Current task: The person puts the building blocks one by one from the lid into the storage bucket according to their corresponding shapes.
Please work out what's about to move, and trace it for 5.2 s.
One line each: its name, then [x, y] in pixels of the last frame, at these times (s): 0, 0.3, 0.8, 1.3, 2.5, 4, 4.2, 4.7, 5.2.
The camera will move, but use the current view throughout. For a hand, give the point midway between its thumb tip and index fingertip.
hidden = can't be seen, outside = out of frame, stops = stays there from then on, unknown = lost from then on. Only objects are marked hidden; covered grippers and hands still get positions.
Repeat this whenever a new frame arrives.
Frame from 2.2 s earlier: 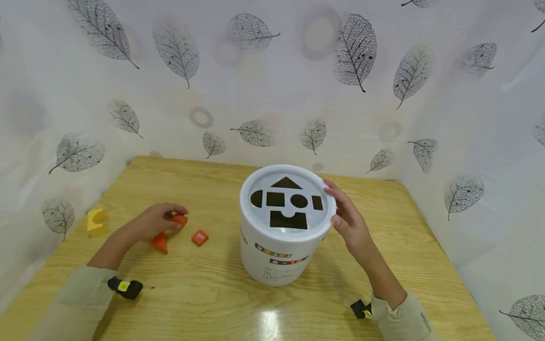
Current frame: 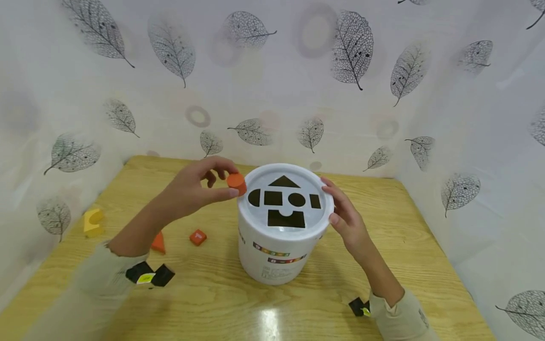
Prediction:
orange cylinder block: [237, 184] [262, 185] [294, 191] [300, 195] hidden hidden hidden hidden hidden
flat orange square block with white marking: [198, 238] [198, 238] [198, 238] [198, 238] [198, 238] [201, 235] [201, 232] [206, 221] [213, 207]
left hand: [237, 183] [261, 186] [294, 192] [302, 196] [208, 202] [206, 238] [207, 234] [210, 223] [214, 208]

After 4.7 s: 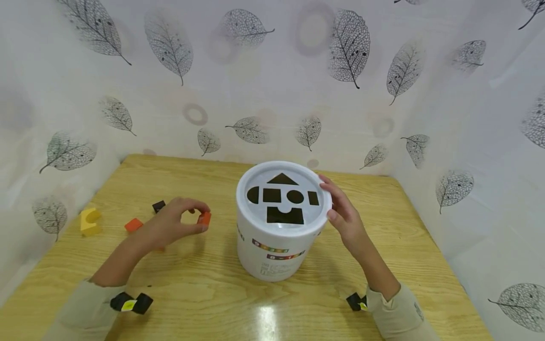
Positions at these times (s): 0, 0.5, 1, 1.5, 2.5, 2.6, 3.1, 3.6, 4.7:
flat orange square block with white marking: [204, 219] [212, 205] [234, 188] [272, 188] [318, 191] [318, 192] hidden hidden hidden
left hand: [208, 221] [213, 206] [235, 190] [273, 190] [320, 192] [320, 193] [317, 191] [281, 181] [163, 191]

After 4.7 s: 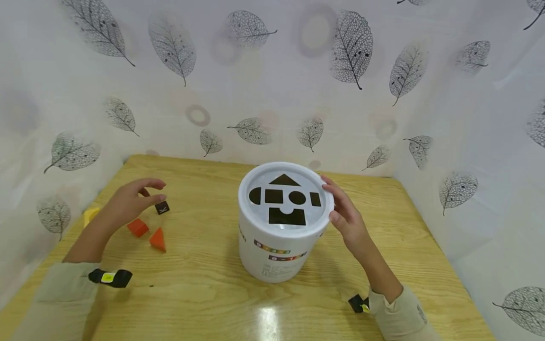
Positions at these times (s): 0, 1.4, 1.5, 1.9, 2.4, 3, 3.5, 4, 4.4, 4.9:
flat dark brown square block: [162, 207] [167, 208] [167, 207] [173, 199] [195, 184] [234, 176] [279, 180] [313, 189] [320, 193] hidden
left hand: [166, 191] [167, 207] [167, 206] [172, 199] [194, 184] [232, 177] [277, 181] [312, 191] [318, 194] [302, 186]

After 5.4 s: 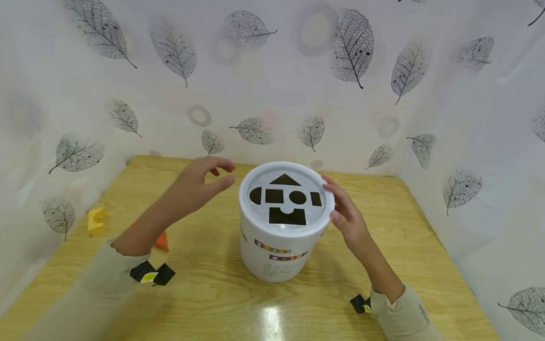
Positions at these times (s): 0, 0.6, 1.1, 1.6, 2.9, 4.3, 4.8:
orange triangular block: [162, 242] [162, 242] [162, 242] [159, 239] [176, 235] [219, 175] [266, 171]
left hand: [234, 175] [173, 203] [162, 227] [161, 240] [176, 235] [218, 174] [266, 172]

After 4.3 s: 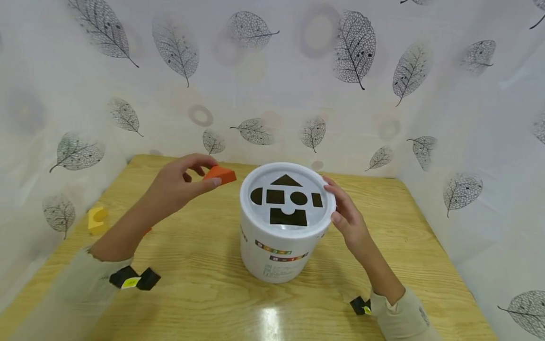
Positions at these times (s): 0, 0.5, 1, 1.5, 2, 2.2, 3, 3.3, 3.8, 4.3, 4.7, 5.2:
orange triangular block: [221, 175] [267, 172] [290, 176] hidden hidden hidden hidden hidden hidden hidden hidden hidden
orange cube block: [139, 227] [139, 227] [139, 227] [139, 227] [139, 227] [139, 227] [139, 227] [139, 227] [139, 227] [140, 227] [143, 224] [176, 205]
left hand: [219, 174] [267, 172] [289, 174] [289, 176] [251, 169] [224, 171] [147, 204] [139, 215] [141, 223] [140, 225] [144, 221] [175, 202]

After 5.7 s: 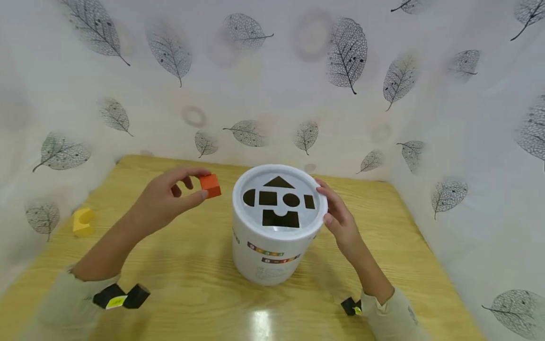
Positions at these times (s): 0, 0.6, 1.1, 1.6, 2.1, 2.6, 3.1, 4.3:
orange cube block: [210, 186] [257, 185] [269, 193] [271, 194] hidden hidden hidden hidden
left hand: [209, 185] [254, 186] [267, 195] [268, 195] [207, 177] [109, 200] [83, 212] [84, 220]

